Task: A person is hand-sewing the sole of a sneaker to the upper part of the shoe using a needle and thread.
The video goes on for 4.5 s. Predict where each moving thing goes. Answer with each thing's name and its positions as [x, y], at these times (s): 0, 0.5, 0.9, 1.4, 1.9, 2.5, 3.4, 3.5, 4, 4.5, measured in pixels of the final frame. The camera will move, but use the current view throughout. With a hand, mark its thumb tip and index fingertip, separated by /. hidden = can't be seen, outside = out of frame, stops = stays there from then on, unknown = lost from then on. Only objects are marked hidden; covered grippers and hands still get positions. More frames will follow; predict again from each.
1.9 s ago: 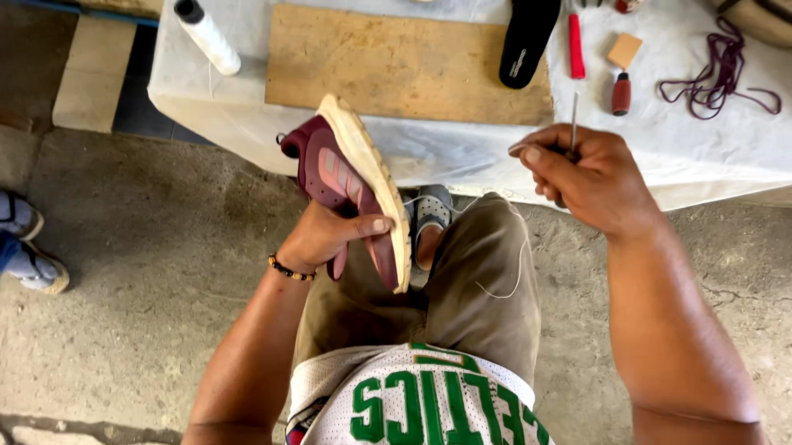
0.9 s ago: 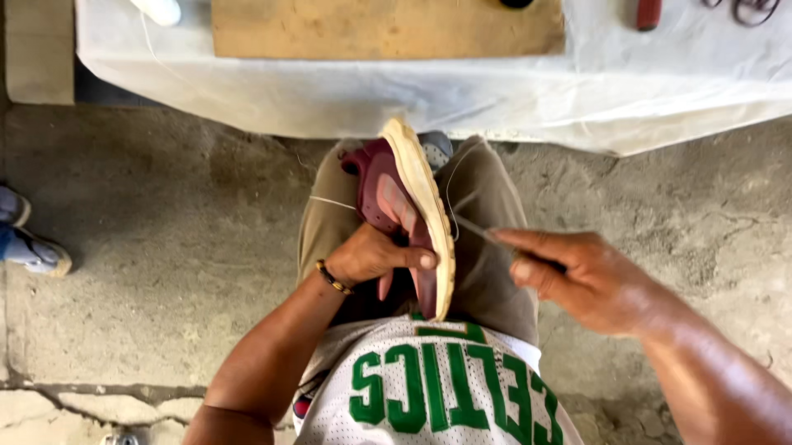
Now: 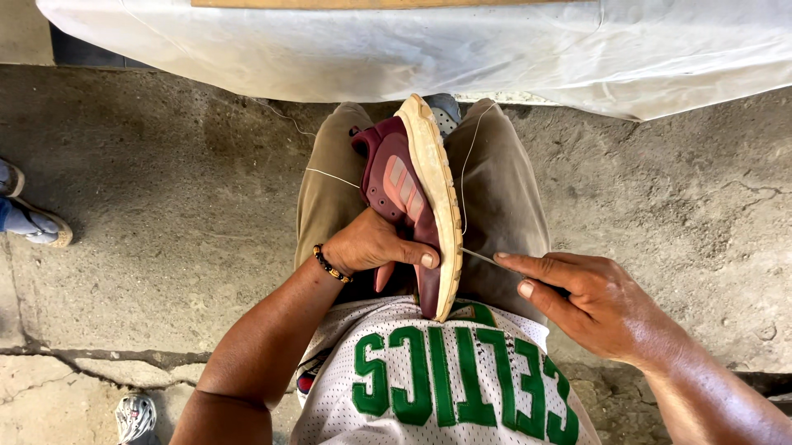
maroon and pink sneaker: [412, 201] [421, 204] [426, 205] [432, 203] [459, 214] [462, 211] [441, 213] [443, 214] [440, 221] [435, 224]
sewing awl: [526, 274] [529, 268] [521, 264] [533, 246] [566, 233] [572, 231] [552, 234] [550, 235] [550, 250] [533, 254]
white thread: [464, 177] [464, 177] [464, 177] [464, 177] [353, 153] [327, 141] [387, 163] [398, 183] [343, 164] [349, 168]
left hand: [437, 261]/[444, 235] [450, 263]/[441, 257] [462, 264]/[436, 262] [458, 254]/[466, 240] [311, 133]/[307, 127] [270, 103]/[271, 101] [353, 150]/[362, 151] [392, 182]/[401, 183] [414, 221]/[432, 219] [396, 243]/[422, 227]
right hand: [525, 289]/[498, 257] [537, 287]/[503, 251] [530, 282]/[493, 250] [526, 262]/[495, 247] [552, 243]/[523, 226] [562, 242]/[535, 226] [536, 243]/[509, 227] [537, 246]/[510, 228] [534, 254]/[508, 235] [523, 253]/[504, 241]

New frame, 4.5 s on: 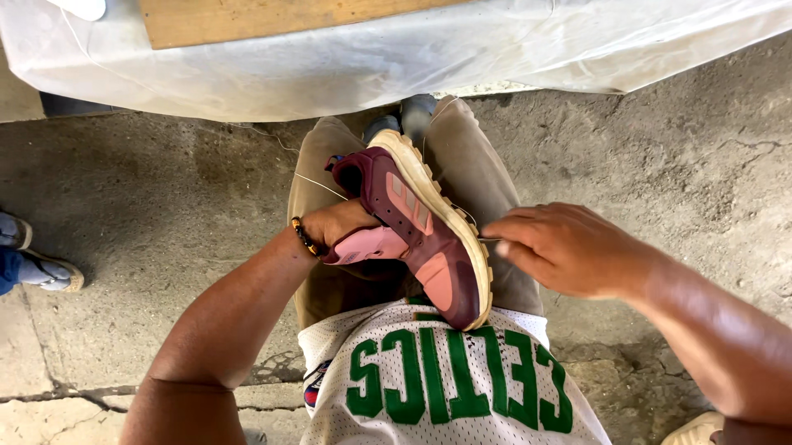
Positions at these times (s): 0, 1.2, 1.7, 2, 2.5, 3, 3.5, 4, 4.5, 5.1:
maroon and pink sneaker: [421, 226] [417, 221] [405, 221] stops
sewing awl: [517, 245] [553, 238] [496, 228] [496, 227] [492, 206] [492, 201] [494, 196] [655, 175] [619, 181] [587, 183]
white thread: [322, 185] [507, 218] [459, 227] [461, 231] [455, 223] [457, 223] [458, 228] [559, 179] [558, 162] [515, 162]
left hand: [386, 250]/[410, 231] [378, 217]/[368, 219] [314, 202]/[286, 224] [311, 202]/[285, 223] [310, 205]/[286, 225] [308, 206]/[283, 227] [305, 209]/[281, 230] [308, 196]/[294, 205] [504, 204]/[499, 204] [500, 142]/[501, 109]
right hand: [506, 246]/[488, 235] [561, 215]/[541, 240] [499, 228]/[480, 221] [502, 230]/[480, 222] [492, 205]/[479, 206] [491, 203]/[480, 203] [487, 203]/[476, 206] [661, 161]/[626, 151] [615, 176]/[577, 150] [566, 178]/[550, 164]

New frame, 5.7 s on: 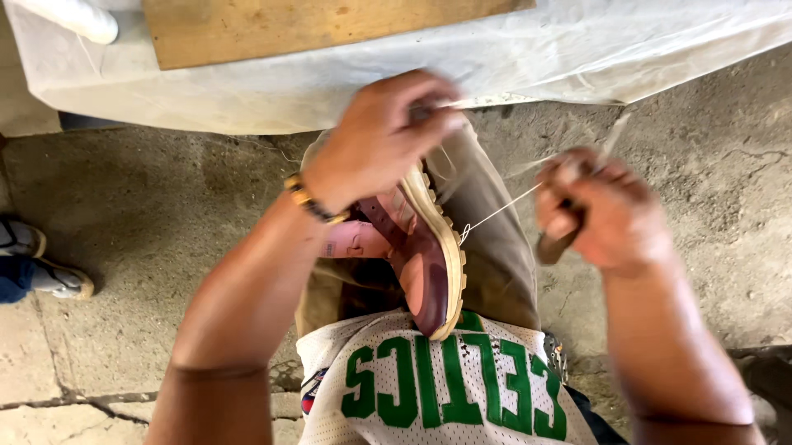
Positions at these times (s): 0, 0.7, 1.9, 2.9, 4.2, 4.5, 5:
maroon and pink sneaker: [412, 241] [412, 241] [401, 232] [402, 225] [392, 229] stops
sewing awl: [578, 198] [527, 252] [488, 255] [497, 256] [505, 275] [507, 272] [502, 264]
white thread: [501, 210] [480, 240] [471, 200] [501, 195] stops
left hand: [459, 119]/[461, 104] [343, 227]/[340, 227] [310, 206]/[284, 225] [410, 250]/[391, 259] [413, 284]/[421, 258] [414, 285]/[422, 260] [423, 289]/[435, 249]
right hand: [556, 180]/[548, 188] [513, 246]/[518, 272] [444, 273]/[466, 270] [457, 272]/[451, 222] [508, 290]/[478, 262] [515, 285]/[479, 261] [520, 275]/[481, 264]

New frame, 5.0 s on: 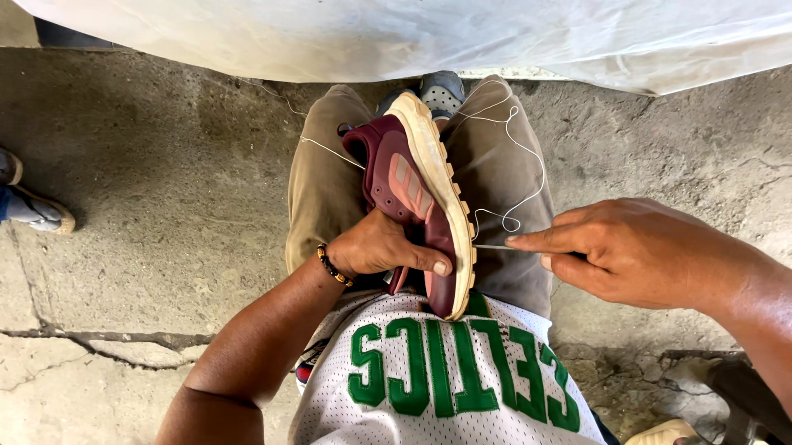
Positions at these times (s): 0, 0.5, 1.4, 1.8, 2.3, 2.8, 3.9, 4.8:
maroon and pink sneaker: [418, 201] [419, 202] [469, 210] [471, 208] [478, 212] [454, 209] [492, 205] [484, 189]
sewing awl: [532, 251] [527, 249] [555, 227] [559, 228] [555, 230] [543, 248] [617, 280] [539, 240]
white thread: [537, 173] [537, 173] [530, 168] [374, 160] [529, 170] [525, 174] [548, 243] [493, 226]
left hand: [448, 269]/[463, 226] [465, 263]/[467, 229] [414, 196]/[423, 177] [334, 144]/[342, 142] [412, 185]/[428, 183] [384, 230]/[418, 209] [415, 195]/[429, 173] [331, 171]/[305, 184]
right hand: [552, 265]/[508, 248] [521, 260]/[487, 244] [541, 241]/[515, 222] [543, 242]/[517, 224] [539, 244]/[515, 225] [535, 250]/[518, 230] [629, 252]/[603, 291] [536, 235]/[516, 228]

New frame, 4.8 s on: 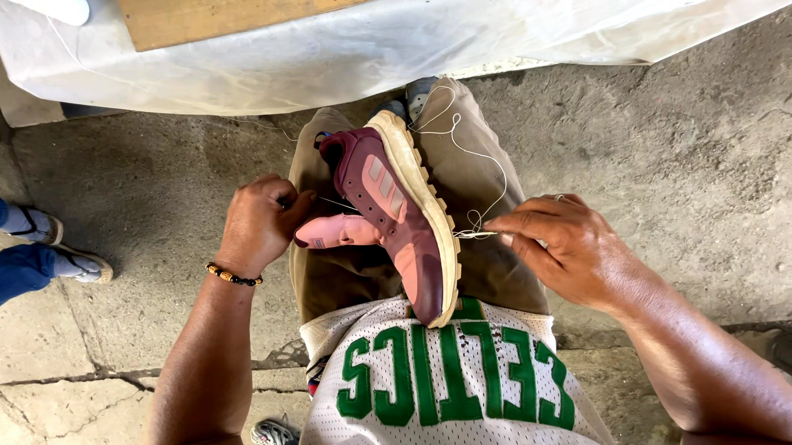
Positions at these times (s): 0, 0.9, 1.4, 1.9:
sewing awl: [514, 236] [776, 164] [504, 216] [738, 91]
white thread: [476, 226] [597, 140] [477, 168] [553, 165]
left hand: [313, 196]/[291, 212] [503, 213]/[498, 215] [513, 111]/[512, 119] [330, 182]/[341, 167]
right hand: [510, 232]/[490, 227] outside/[737, 167] [478, 224]/[465, 224] [676, 84]/[708, 53]

